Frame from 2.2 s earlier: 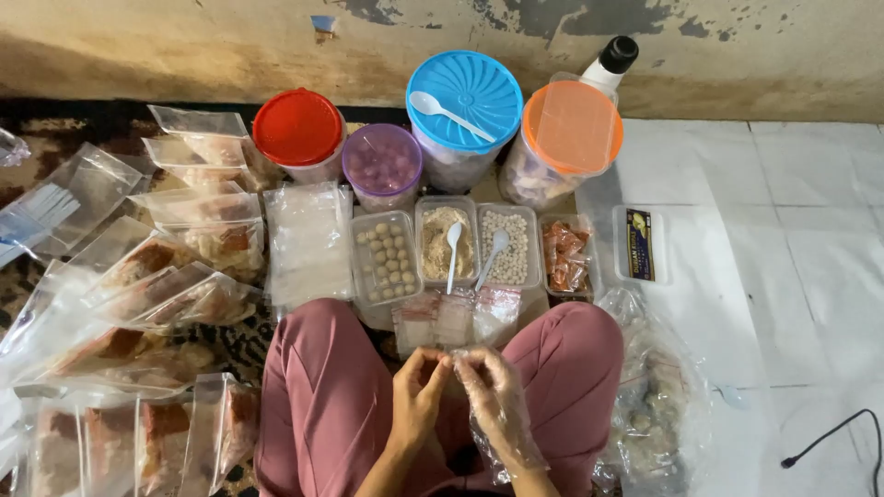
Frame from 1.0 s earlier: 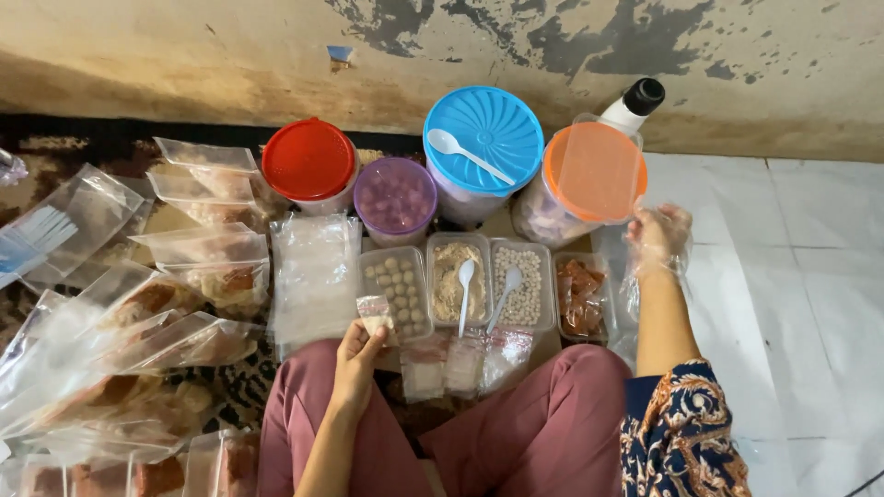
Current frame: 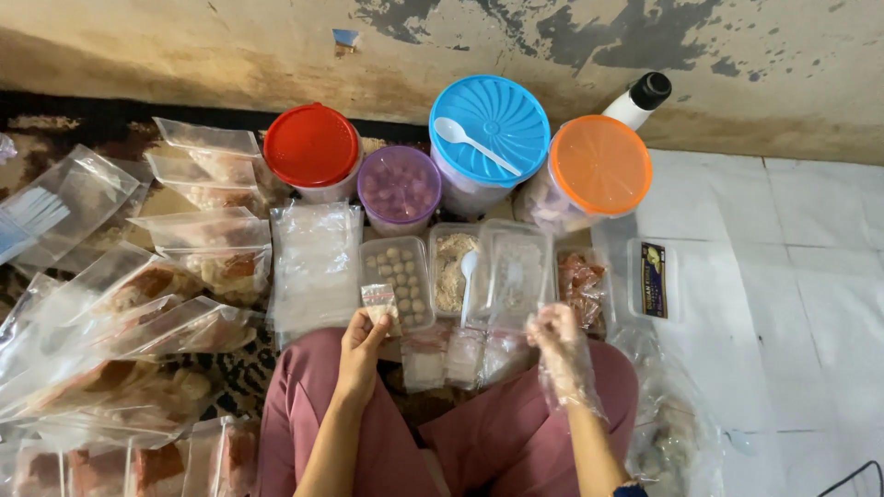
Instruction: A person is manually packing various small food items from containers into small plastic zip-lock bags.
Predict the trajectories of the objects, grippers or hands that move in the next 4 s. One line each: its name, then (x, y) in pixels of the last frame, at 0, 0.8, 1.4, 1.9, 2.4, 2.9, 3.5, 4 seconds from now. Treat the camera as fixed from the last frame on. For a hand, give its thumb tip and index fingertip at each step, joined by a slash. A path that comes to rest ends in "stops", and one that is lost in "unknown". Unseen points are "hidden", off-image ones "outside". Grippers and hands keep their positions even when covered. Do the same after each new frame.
clear rectangular plastic lid: (517, 276) (462, 268) stops
small zip bag of beige powder: (380, 306) (380, 304) (422, 329) (452, 253) (444, 237) stops
left hand: (383, 317)/(383, 314) (385, 314)/(386, 310) (409, 329)/(409, 328) (390, 313)/(393, 298) (388, 311)/(396, 298) (446, 363)/(445, 355) (454, 365)/(459, 348) (459, 350)/(457, 350)
right hand: (529, 318)/(538, 312) (496, 306)/(489, 287) (450, 336)/(449, 316) (453, 270)/(450, 268) (460, 244)/(472, 229) (615, 352)/(588, 338) stops

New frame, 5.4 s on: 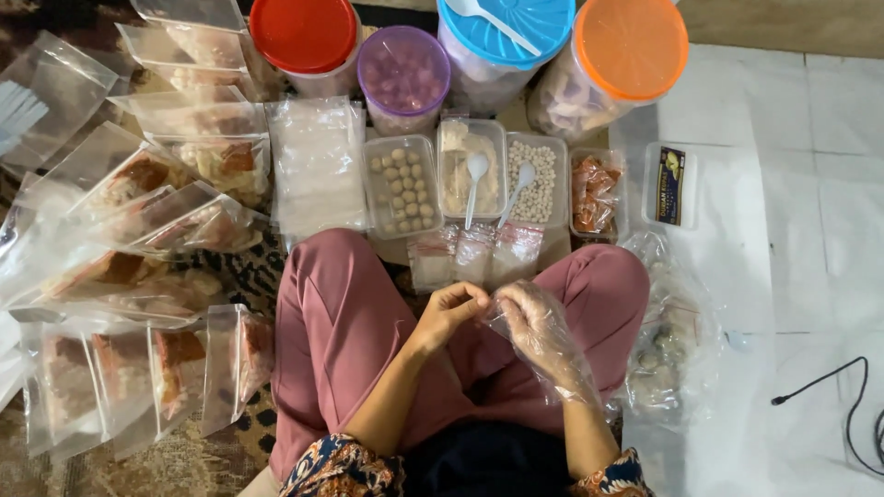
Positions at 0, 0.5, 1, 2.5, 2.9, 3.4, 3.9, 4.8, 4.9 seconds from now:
clear rectangular plastic lid: (535, 179) (535, 179) (535, 179) (535, 179) (535, 179) (535, 179) (536, 178) (684, 47) (680, 16)
small clear zip bag for white pellets: (488, 308) (488, 305) (482, 300) (495, 307) (498, 303) (499, 301) (471, 276) stops
left hand: (490, 301)/(490, 301) (486, 305)/(487, 306) (481, 297)/(480, 290) (511, 337)/(502, 292) (511, 332)/(502, 294) (515, 330)/(507, 292) (483, 286)/(464, 259) (490, 287)/(474, 263) (488, 287)/(472, 263)
right hand: (500, 302)/(495, 301) (492, 296)/(498, 280) (477, 301)/(482, 300) (501, 305)/(499, 302) (503, 314)/(500, 307) (513, 305)/(508, 307) (534, 244)/(524, 236) (648, 122)/(667, 126) (637, 84)/(649, 85)

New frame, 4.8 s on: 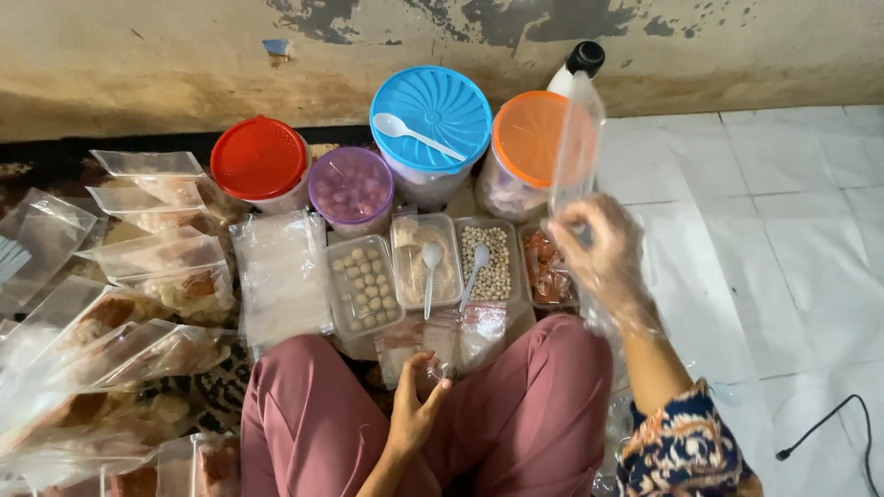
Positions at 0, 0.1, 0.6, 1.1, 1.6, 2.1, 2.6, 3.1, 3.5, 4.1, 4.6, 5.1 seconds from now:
clear rectangular plastic lid: (576, 149) (574, 120) (548, 136) stops
white plastic spoon: (474, 273) (474, 273) (474, 273) (486, 274) (516, 254) (509, 234) (510, 263) (498, 249) (521, 257) (526, 277) (517, 277) (508, 275)
small clear zip bag for white pellets: (435, 373) (434, 371) (441, 373) (439, 372) (439, 372) (413, 324) (418, 327) stops
left hand: (447, 380)/(432, 356) (446, 380)/(431, 356) (451, 381)/(440, 357) (450, 380)/(439, 358) (451, 384)/(438, 357) (429, 335)/(408, 306) (435, 338)/(414, 310) (436, 336)/(415, 308) stops
right hand: (550, 220)/(565, 224) (544, 183)/(552, 184) (484, 297)/(469, 269) (477, 287)/(475, 280) (528, 245)/(532, 246) (523, 231)/(519, 225) (517, 261)/(511, 259) (507, 243)/(502, 241) (536, 261)/(527, 256) (536, 257)/(529, 265) (525, 258)/(520, 274) (520, 256)/(514, 269)

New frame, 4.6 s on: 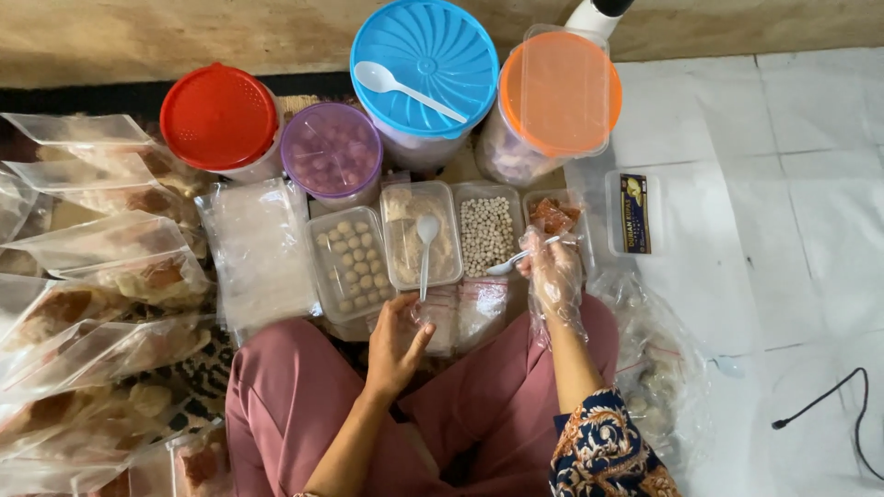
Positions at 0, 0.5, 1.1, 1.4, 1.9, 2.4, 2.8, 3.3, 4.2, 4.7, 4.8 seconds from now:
white plastic spoon: (521, 255) (512, 253) (499, 246) (506, 245) (513, 238) (516, 234) (516, 243) (516, 244) (523, 238) (524, 247) (524, 248)
right hand: (530, 236)/(524, 253) (525, 234)/(518, 248) (508, 236)/(498, 238) (523, 235)/(513, 234) (522, 235)/(517, 234) (519, 238)/(516, 232) (506, 244)/(498, 239) (508, 241)/(506, 240) (537, 236)/(522, 234) (536, 239)/(517, 243) (544, 235)/(521, 241)

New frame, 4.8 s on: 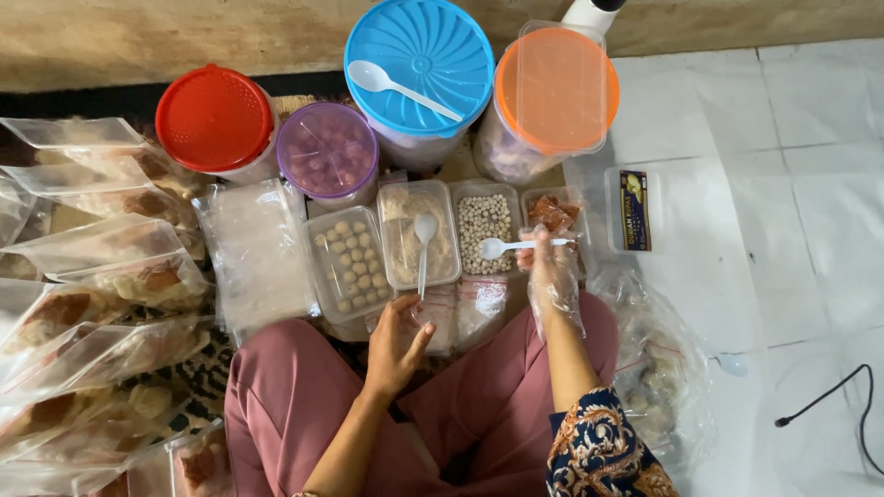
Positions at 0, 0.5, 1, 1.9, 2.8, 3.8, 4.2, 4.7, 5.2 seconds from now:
white plastic spoon: (522, 246) (528, 242) (519, 245) (463, 317) (524, 239) (508, 270) (518, 244) (516, 245) (474, 306)
right hand: (542, 232)/(520, 239) (558, 234)/(536, 235) (546, 231)/(524, 237) (485, 300)/(472, 301) (552, 227)/(532, 230) (529, 263)/(514, 263) (527, 234)/(512, 240) (548, 231)/(527, 237) (502, 286)/(482, 292)

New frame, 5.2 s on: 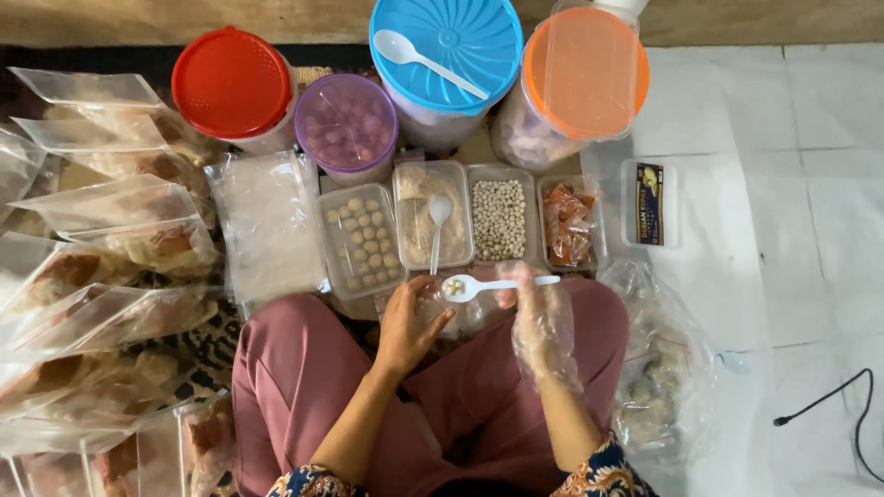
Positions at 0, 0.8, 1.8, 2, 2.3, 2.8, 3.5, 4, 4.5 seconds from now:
white plastic spoon: (496, 284) (524, 229) (527, 247) (505, 277) (484, 294) (497, 248) stops
small clear zip bag for white pellets: (434, 300) (434, 300) (433, 301) (435, 300) (433, 300) (432, 300) (439, 338) (439, 391) (470, 408)
left hand: (452, 313)/(431, 279) (452, 311)/(432, 278) (453, 312)/(432, 277) (454, 313)/(434, 278) (451, 312)/(431, 278) (451, 312)/(430, 278) (451, 347)/(442, 312) (453, 412)/(430, 355) (448, 415)/(454, 398)
right hand: (522, 268)/(500, 273) (541, 221)/(526, 222) (567, 235)/(538, 242) (537, 257)/(514, 269) (489, 290)/(482, 290) (507, 284)/(493, 257) (448, 364)/(448, 346) (455, 411)/(455, 416) (503, 424)/(500, 418)

